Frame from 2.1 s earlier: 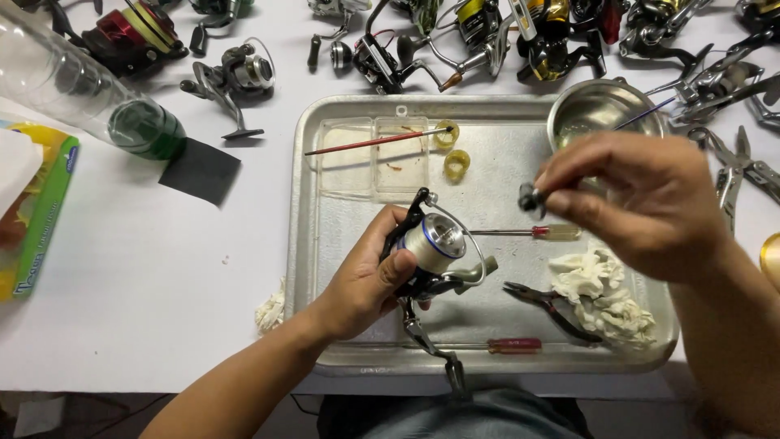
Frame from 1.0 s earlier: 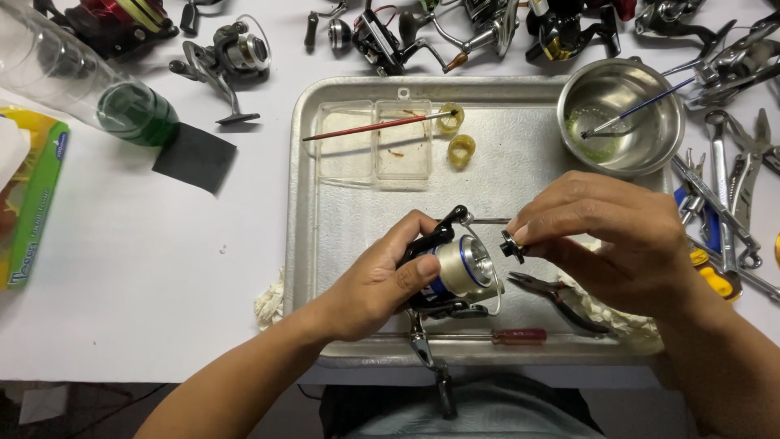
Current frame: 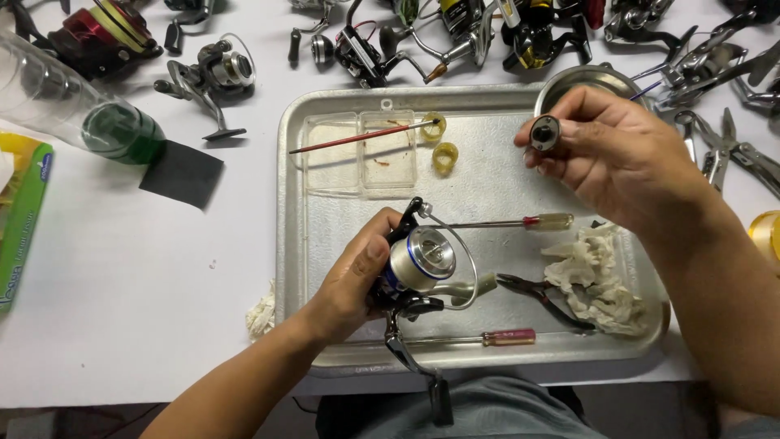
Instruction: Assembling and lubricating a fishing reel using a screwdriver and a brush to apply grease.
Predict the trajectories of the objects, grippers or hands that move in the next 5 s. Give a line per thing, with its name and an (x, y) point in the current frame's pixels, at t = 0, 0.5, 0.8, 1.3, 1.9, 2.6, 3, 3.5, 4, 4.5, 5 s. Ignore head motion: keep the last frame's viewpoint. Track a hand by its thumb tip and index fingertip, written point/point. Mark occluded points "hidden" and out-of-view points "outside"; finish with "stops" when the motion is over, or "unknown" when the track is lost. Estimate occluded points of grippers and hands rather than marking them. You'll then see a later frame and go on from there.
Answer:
silver and blue spinning reel: (414, 265) (413, 259) (413, 256) (428, 254) (417, 289) (438, 295) (456, 281) stops
round black drag knob: (545, 133) (543, 199) (540, 220) (539, 223) (533, 258) (526, 270) (536, 293) (563, 323) (562, 322) (557, 311) (562, 326)
left hand: (384, 245)/(415, 249) (383, 255)/(412, 242) (385, 259)/(410, 239) (441, 294)/(428, 231) (420, 327)/(412, 274) (443, 349)/(393, 241) (557, 346)/(523, 323) (581, 326)/(558, 309) (559, 316)/(552, 309) (559, 319)/(545, 306) (590, 343)/(577, 314)
right hand: (561, 134)/(558, 129) (559, 196)/(539, 179) (556, 213)/(540, 199) (554, 220)/(543, 209) (544, 251)/(528, 244) (535, 272)/(521, 263) (554, 295)/(538, 284) (569, 323)/(556, 315) (563, 336)/(564, 313) (569, 321)/(557, 306) (553, 314)/(538, 304)

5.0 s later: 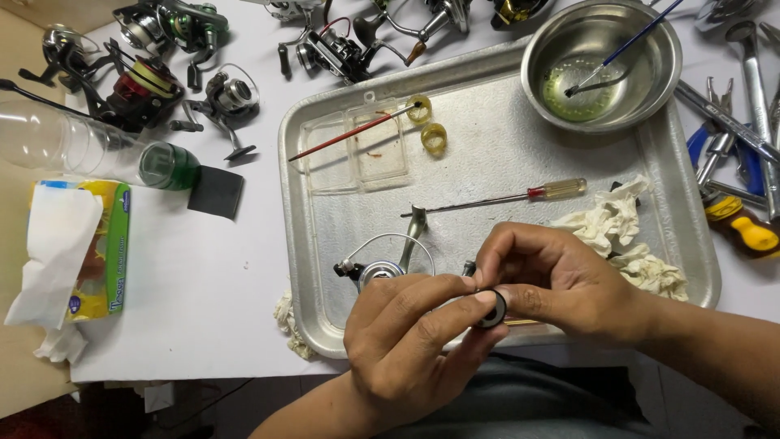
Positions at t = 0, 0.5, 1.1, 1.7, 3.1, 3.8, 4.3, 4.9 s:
round black drag knob: (492, 309) (473, 316) (470, 312) (473, 315) (461, 322) (280, 177) (360, 129) (383, 146)
left hand: (499, 326)/(488, 298) (481, 334)/(459, 321) (472, 334)/(446, 322) (482, 336)/(460, 317) (427, 322)/(428, 305) (291, 219)/(244, 175) (341, 139)/(345, 121) (364, 149)/(371, 136)
right hand: (495, 296)/(489, 285) (494, 313)/(488, 295) (491, 312)/(470, 288) (495, 328)/(486, 294) (478, 331)/(479, 300) outside outside (669, 23)/outside

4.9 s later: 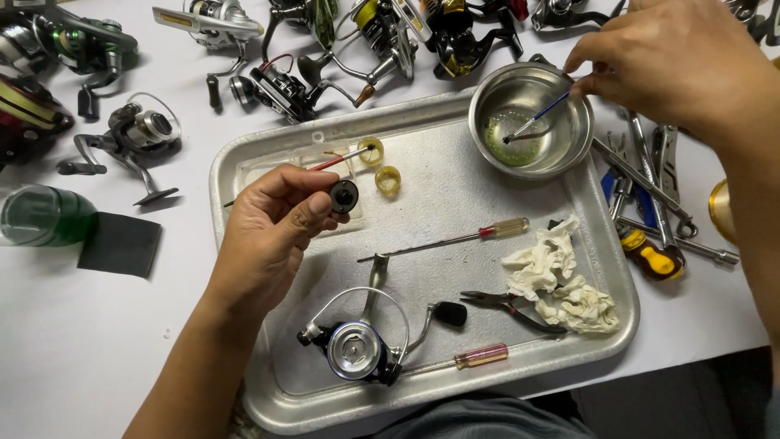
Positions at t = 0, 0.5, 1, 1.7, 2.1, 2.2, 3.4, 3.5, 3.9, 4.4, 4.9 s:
blue-handled brush: (551, 106) (570, 74) (572, 77) (578, 77) (577, 77) (581, 77) (592, 88) (592, 92) (596, 92) (591, 99) (595, 92)
right hand: (582, 89)/(586, 69) (597, 63)/(612, 56) (592, 65)/(600, 66) (605, 64)/(613, 66) (603, 58)/(617, 57) (602, 56)/(623, 58) (619, 64)/(633, 68) (612, 76)/(622, 71) (626, 82)/(619, 71) (632, 76)/(618, 73) (617, 73)/(618, 62)

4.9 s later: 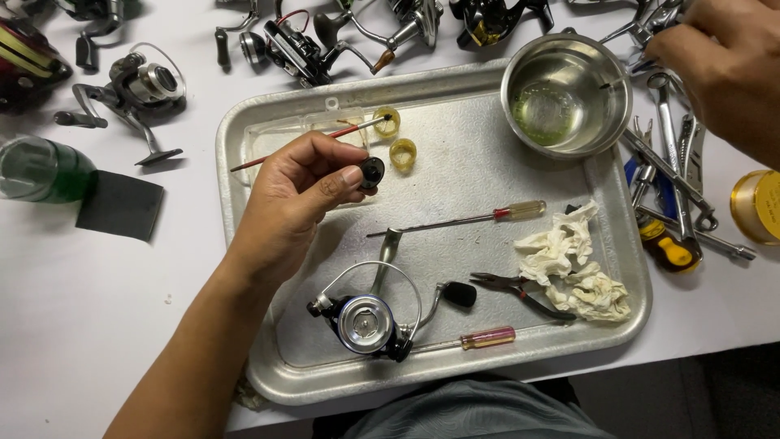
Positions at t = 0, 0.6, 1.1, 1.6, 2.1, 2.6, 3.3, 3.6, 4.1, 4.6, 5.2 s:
blue-handled brush: (641, 67) (621, 64) (615, 69) (617, 73) (637, 49) (614, 63) (610, 65) (627, 57) (618, 54) (614, 55) (609, 53)
right hand: (661, 50)/(664, 39) (640, 31)/(661, 50) (672, 32)/(668, 65) (654, 38)/(651, 50) (663, 39)/(663, 31) (627, 42)/(638, 49) (660, 26)/(650, 45) (639, 35)/(653, 30) (638, 26)/(654, 34) (636, 24)/(655, 46) (633, 41)/(636, 35)

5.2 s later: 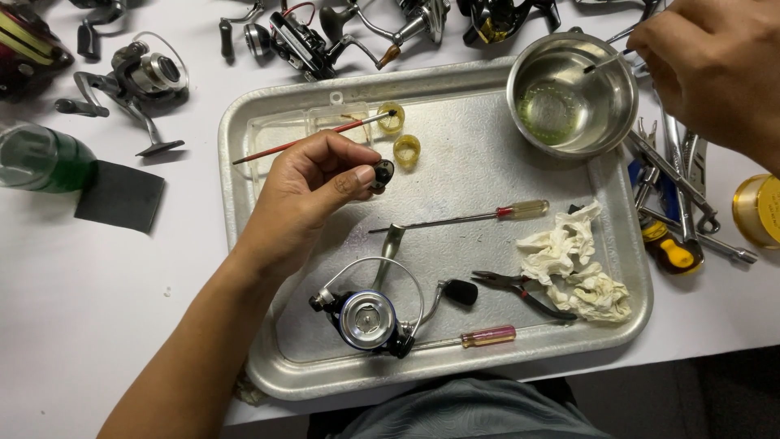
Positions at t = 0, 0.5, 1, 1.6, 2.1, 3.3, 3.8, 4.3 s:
blue-handled brush: (618, 55) (600, 48) (603, 46) (614, 41) (609, 44) (672, 44) (664, 57) (622, 94)
right hand: (642, 43)/(646, 37) (618, 36)/(620, 38) (626, 28)/(619, 35) (634, 31)/(637, 35) (627, 33)/(633, 36) (687, 59)/(697, 30) (666, 42)/(662, 48) (630, 69)/(628, 73)

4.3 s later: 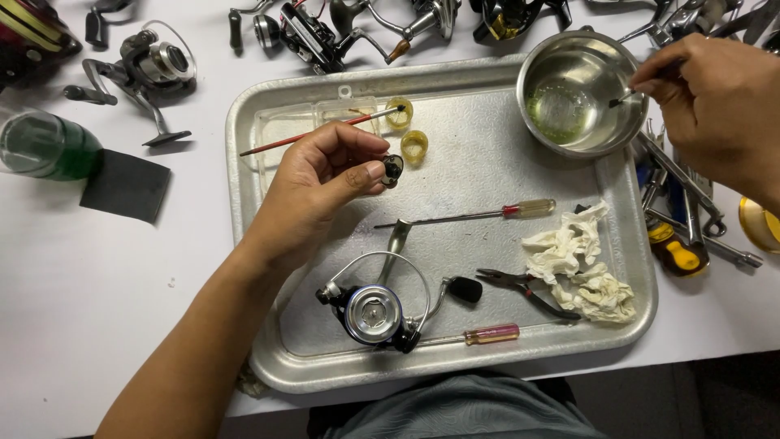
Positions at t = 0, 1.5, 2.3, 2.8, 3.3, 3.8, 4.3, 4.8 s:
round black drag knob: (392, 168) (393, 167) (391, 168) (391, 169) (391, 168) (392, 167) (402, 178) (417, 193)
blue-handled brush: (634, 94) (634, 98) (637, 101) (643, 105) (628, 116) (650, 92) (634, 135) (584, 196)
stainless steel bowl: (581, 94) (585, 107) (583, 108) (583, 108) (585, 117) (588, 110) stops
left hand: (381, 170)/(383, 150) (383, 169)/(384, 149) (381, 170)/(383, 151) (381, 170)/(383, 151) (381, 170)/(383, 150) (383, 169)/(384, 150) (383, 184)/(392, 154) (397, 190)/(402, 173)
right hand: (643, 69)/(640, 74) (629, 74)/(657, 66) (641, 71)/(647, 67) (652, 87)/(651, 87) (640, 85)/(629, 85) (644, 70)/(671, 64) (731, 106)/(665, 115) (545, 206)/(558, 190)

